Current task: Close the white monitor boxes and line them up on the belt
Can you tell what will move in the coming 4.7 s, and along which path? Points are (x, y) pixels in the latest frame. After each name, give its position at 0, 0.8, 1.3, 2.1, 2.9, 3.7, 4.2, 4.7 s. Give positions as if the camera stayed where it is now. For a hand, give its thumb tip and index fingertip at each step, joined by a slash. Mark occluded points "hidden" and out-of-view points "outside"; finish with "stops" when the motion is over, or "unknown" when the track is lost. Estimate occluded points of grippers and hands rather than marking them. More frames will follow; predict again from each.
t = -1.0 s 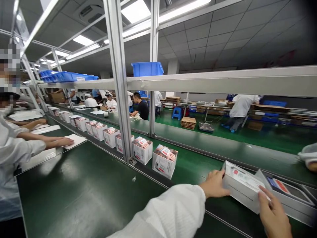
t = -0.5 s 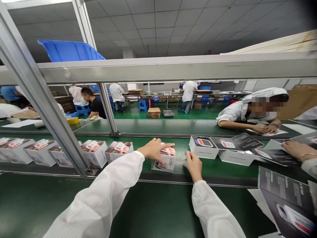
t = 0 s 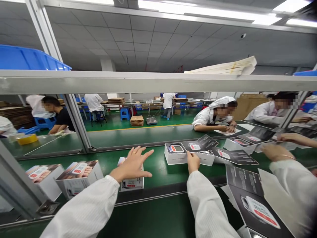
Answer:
white monitor box: (176, 153) (167, 161) (151, 168) (103, 172) stops
white monitor box: (204, 156) (204, 156) (204, 156) (171, 158) (150, 176) (137, 170) stops
white monitor box: (239, 144) (239, 144) (239, 144) (239, 144) (239, 144) (239, 144) (239, 144) (185, 152)
left hand: (150, 176)/(152, 151) (161, 174)/(161, 154) (154, 177)/(161, 153) (157, 165)/(159, 145) (154, 179)/(162, 155) (164, 213)/(172, 198) (164, 214)/(171, 196) (169, 222)/(173, 198)
right hand: (188, 151)/(187, 154) (178, 160)/(177, 156) (173, 159)/(171, 159) (180, 155)/(181, 150) (165, 162)/(162, 159) (163, 163)/(158, 164) (162, 165)/(158, 166) (202, 149)/(201, 152)

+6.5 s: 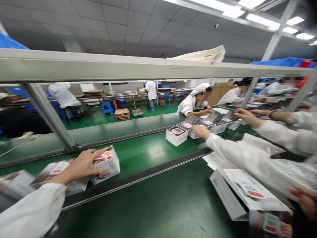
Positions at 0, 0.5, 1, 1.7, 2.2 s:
white monitor box: (105, 164) (91, 179) (99, 181) stops
white monitor box: (243, 193) (243, 193) (237, 192) (232, 187) (219, 192)
left hand: (106, 164)/(109, 147) (96, 175)/(100, 153) unknown

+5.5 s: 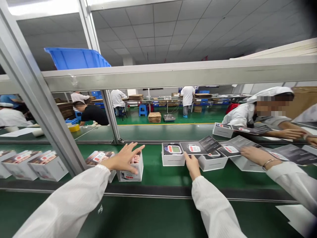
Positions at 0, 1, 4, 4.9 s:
white monitor box: (131, 167) (113, 160) (113, 160) hidden
white monitor box: hidden (159, 164) (52, 170) (52, 170)
white monitor box: hidden (240, 162) (195, 165) (116, 169)
left hand: (139, 173)/(145, 147) (152, 173)/(162, 149) (179, 171)/(188, 149) (183, 187)/(189, 170)

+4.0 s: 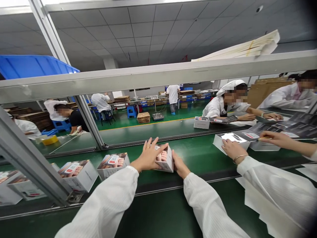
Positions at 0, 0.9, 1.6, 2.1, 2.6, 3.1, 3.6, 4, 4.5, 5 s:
white monitor box: (164, 159) (74, 176) stops
white monitor box: (227, 143) (227, 143) (227, 143) (227, 143) (196, 148) (184, 153) (174, 159) (159, 167) (151, 166) (123, 170)
white monitor box: hidden hidden hidden (204, 149) (204, 149) (204, 149) (204, 149) (204, 149) (204, 149) (191, 153)
left hand: (161, 167)/(167, 145) (164, 181)/(169, 164) unknown

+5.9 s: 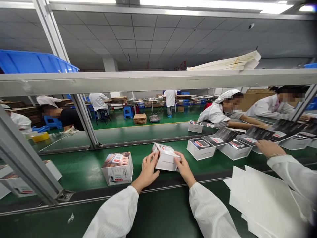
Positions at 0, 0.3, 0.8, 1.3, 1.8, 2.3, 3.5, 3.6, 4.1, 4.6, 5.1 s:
white monitor box: (166, 157) (160, 161) (147, 164) (100, 166) (100, 166) (100, 166) (100, 166) (100, 166) (100, 166) (100, 166) hidden
white monitor box: (201, 148) (201, 148) (201, 148) (187, 149) (181, 151) (177, 158) (153, 161) stops
white monitor box: (235, 149) (235, 149) (235, 149) (235, 149) (235, 149) (235, 149) (199, 151) (194, 153) (187, 153) (174, 163) (162, 161)
left hand: (157, 170)/(158, 150) (157, 168)/(164, 147) (144, 171)/(151, 151) (164, 172)/(170, 158) (167, 162)/(167, 147) (164, 167)/(168, 146) (171, 170)/(175, 161) (169, 160)/(171, 149) (166, 166)/(169, 148) (165, 169)/(171, 148) (153, 162)/(159, 146)
right hand: (174, 157)/(172, 153) (169, 158)/(167, 154) (171, 160)/(168, 159) (198, 146)/(195, 148) (183, 154)/(182, 150) (178, 156)/(176, 154) (202, 155)/(201, 149) (195, 155)/(193, 149) (183, 156)/(182, 151) (179, 160)/(176, 157) (177, 159)/(173, 163)

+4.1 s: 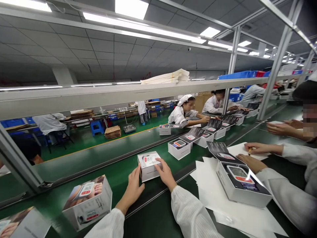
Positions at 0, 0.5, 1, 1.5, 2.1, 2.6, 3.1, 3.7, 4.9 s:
white monitor box: (150, 165) (137, 182) (129, 182) (87, 203) stops
white monitor box: (179, 148) (179, 148) (179, 148) (179, 148) (154, 163) (153, 164) (135, 182) (124, 188) (124, 188)
left hand: (141, 182)/(141, 162) (138, 187)/(142, 161) (124, 184)/(130, 163) (150, 196)/(154, 180) (149, 176)/(150, 159) (144, 180)/(144, 162) (135, 189)/(136, 162) (128, 197)/(130, 166) (164, 225)/(166, 206)
right hand: (155, 165)/(155, 160) (153, 171)/(150, 169) (151, 171)/(148, 176) (176, 155)/(176, 155) (166, 159)/(167, 152) (162, 159)/(161, 158) (153, 169)/(152, 165) (152, 171)/(150, 170) (152, 173)/(150, 174)

